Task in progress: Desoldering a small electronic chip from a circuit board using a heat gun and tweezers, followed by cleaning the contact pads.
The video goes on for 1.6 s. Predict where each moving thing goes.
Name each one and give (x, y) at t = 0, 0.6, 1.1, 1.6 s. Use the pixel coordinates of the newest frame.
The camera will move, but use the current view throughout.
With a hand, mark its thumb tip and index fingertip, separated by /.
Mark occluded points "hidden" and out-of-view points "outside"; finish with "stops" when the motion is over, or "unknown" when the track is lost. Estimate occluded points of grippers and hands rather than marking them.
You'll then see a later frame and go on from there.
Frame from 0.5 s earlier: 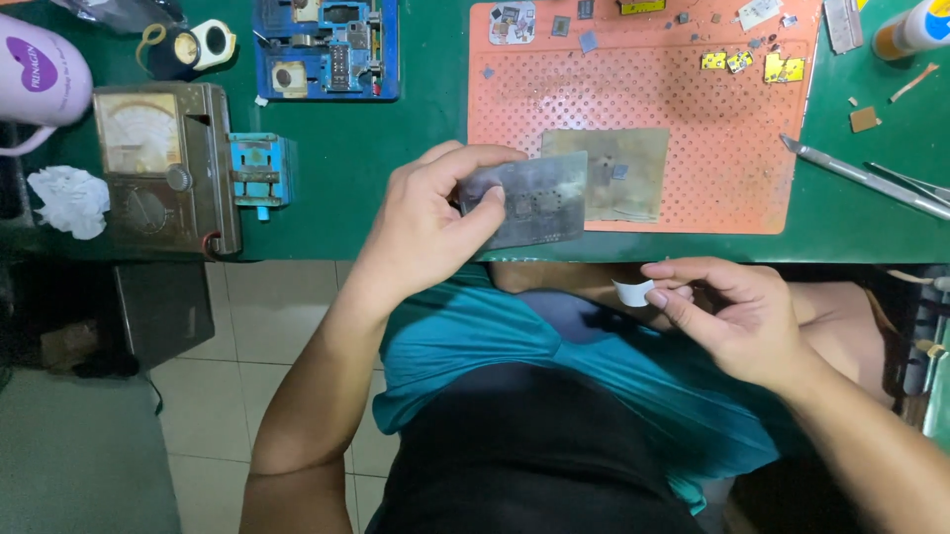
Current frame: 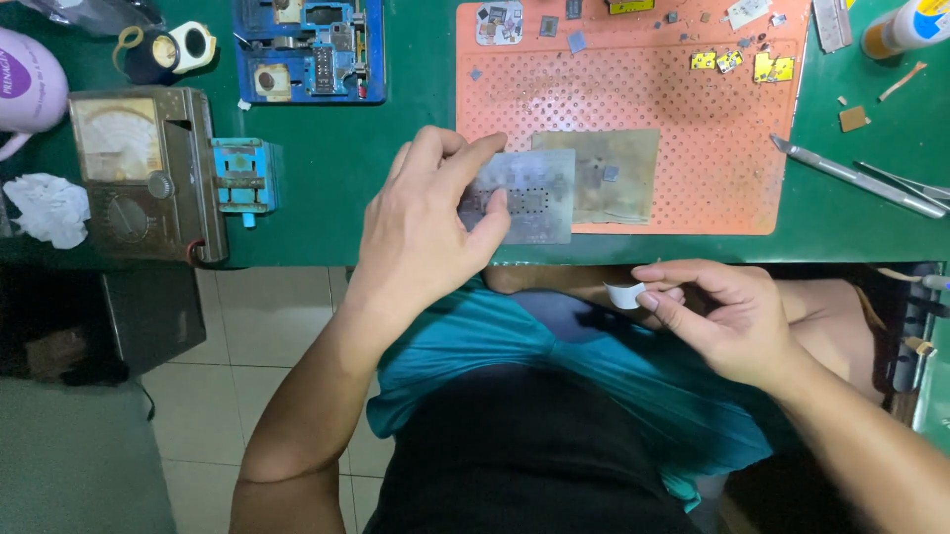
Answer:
left hand: (499, 197)/(497, 144) (603, 191)/(602, 170) (603, 187)/(598, 179) (596, 193)/(597, 177)

